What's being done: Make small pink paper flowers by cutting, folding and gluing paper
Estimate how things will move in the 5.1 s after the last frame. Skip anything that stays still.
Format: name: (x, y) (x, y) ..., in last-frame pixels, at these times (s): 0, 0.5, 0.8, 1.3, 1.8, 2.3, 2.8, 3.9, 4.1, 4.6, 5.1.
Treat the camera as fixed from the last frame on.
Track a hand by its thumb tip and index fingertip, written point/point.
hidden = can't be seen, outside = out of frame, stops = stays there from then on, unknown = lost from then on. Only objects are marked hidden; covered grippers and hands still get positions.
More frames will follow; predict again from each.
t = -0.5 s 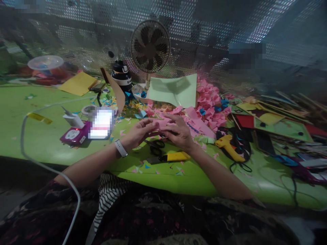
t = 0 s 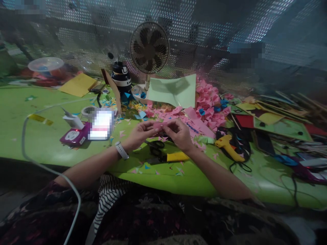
pink paper square: (159, 127) (160, 126) (160, 127) (161, 129) (159, 128) (164, 122) (159, 128) (159, 130) (159, 129) (160, 127) (161, 127)
left hand: (161, 130)/(162, 124) (160, 128)/(162, 126) (161, 128)/(162, 127) (162, 130)/(163, 127) (161, 130)/(160, 121) (152, 116)/(153, 115) (158, 123)/(155, 128) (161, 129)/(155, 134) (161, 129)/(156, 135) (161, 129)/(162, 130) (162, 131)/(164, 130)
right hand: (162, 126)/(166, 127) (163, 126)/(166, 127) (163, 126)/(166, 128) (163, 126)/(169, 132) (160, 130)/(166, 135) (164, 124)/(168, 132) (158, 134)/(161, 138) (161, 135)/(158, 134) (161, 134)/(159, 134) (162, 130)/(162, 129) (162, 127)/(164, 128)

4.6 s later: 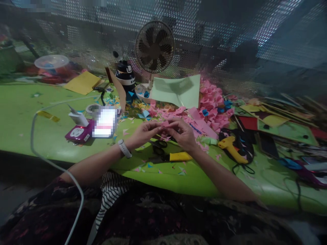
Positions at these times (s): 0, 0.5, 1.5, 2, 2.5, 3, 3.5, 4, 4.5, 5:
pink paper square: (164, 127) (165, 127) (165, 129) (167, 129) (165, 131) (165, 128) (151, 109) (153, 110) (152, 109) (155, 115)
black-handled scissors: (157, 146) (157, 146) (157, 146) (157, 146) (157, 146) (157, 146) (156, 145) (162, 144) (173, 127) (166, 128)
left hand: (165, 128)/(166, 129) (166, 130)/(168, 130) (165, 132)/(167, 134) (166, 132)/(167, 136) (167, 133)/(165, 137) (164, 127)/(163, 129) (152, 110)/(151, 111) (153, 111)/(152, 113) (152, 110)/(150, 111) (156, 114)/(154, 116)
right hand: (166, 129)/(166, 129) (166, 127)/(168, 128) (164, 128)/(168, 130) (167, 125)/(172, 131) (166, 128)/(170, 133) (167, 127)/(170, 134) (161, 151)/(162, 145) (169, 150)/(166, 145) (171, 132)/(174, 129) (161, 136)/(167, 131)

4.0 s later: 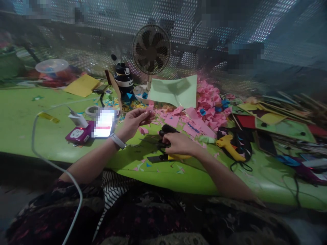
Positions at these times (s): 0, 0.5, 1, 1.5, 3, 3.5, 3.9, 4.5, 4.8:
pink paper square: (150, 110) (149, 109) (152, 115) (153, 117) (154, 118) (153, 116) (152, 115) (149, 114) (145, 108)
black-handled scissors: (160, 143) (170, 126) (163, 127) (163, 127) (164, 127) (163, 127) (163, 127) (167, 127) (163, 130)
left hand: (150, 112)/(149, 113) (149, 110)/(148, 112) (153, 114)/(152, 116) (154, 115)/(151, 118) (156, 117)/(153, 120) (151, 114)/(150, 117) (151, 113)/(150, 117) (146, 109)/(149, 114) (141, 105)/(142, 104)
right hand: (167, 149)/(165, 145) (168, 131)/(172, 128) (158, 135)/(164, 131) (158, 135)/(164, 131) (158, 134)/(166, 132) (158, 133)/(167, 133) (158, 132)/(168, 134) (161, 129)/(170, 130) (166, 137)/(172, 138)

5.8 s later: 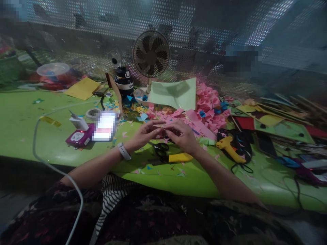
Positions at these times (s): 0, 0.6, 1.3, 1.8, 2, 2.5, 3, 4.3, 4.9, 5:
small folded pink paper: hidden hidden hidden (147, 129) (154, 125) hidden hidden hidden hidden hidden
left hand: (162, 130)/(165, 124) (163, 132)/(164, 133) (162, 129)/(162, 132) (146, 128)/(141, 130) (155, 126)/(150, 127) (161, 130)/(162, 120) (162, 131)/(160, 123) (162, 131)/(159, 133) stops
right hand: (165, 131)/(163, 129) (165, 127)/(166, 127) (165, 126)/(167, 130) (168, 124)/(168, 124) (163, 129)/(163, 127) (165, 128)/(165, 128) (165, 129)/(165, 126) (166, 127)/(170, 133) (165, 128)/(166, 132) (165, 128)/(167, 132)

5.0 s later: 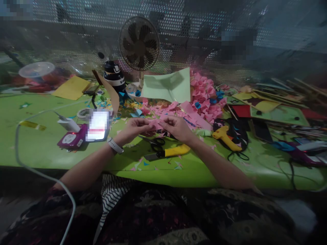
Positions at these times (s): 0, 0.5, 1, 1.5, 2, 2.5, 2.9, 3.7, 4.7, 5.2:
pink paper square: (156, 125) (156, 124) (148, 123) (152, 131) (154, 133) hidden hidden hidden hidden hidden
left hand: (155, 126)/(154, 127) (153, 124)/(150, 125) (146, 124)/(143, 125) (155, 132)/(152, 132) (156, 132)/(151, 132) (154, 133)/(152, 131) (154, 134)/(152, 132) (156, 135)/(152, 131) (158, 112)/(156, 113) (173, 120)/(167, 124)
right hand: (157, 123)/(161, 126) (160, 123)/(161, 124) (165, 132)/(165, 129) (162, 135)/(162, 131) (152, 116)/(153, 113) (143, 119)/(147, 109) (143, 118)/(147, 109) (142, 120)/(145, 111) unknown

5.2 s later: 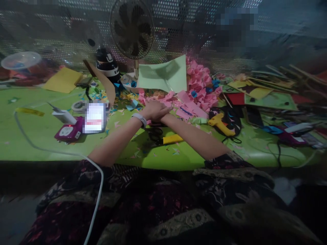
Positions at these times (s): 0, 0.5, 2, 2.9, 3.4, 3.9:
left hand: (170, 109)/(164, 114) (161, 109)/(163, 104) (143, 100)/(141, 103) stops

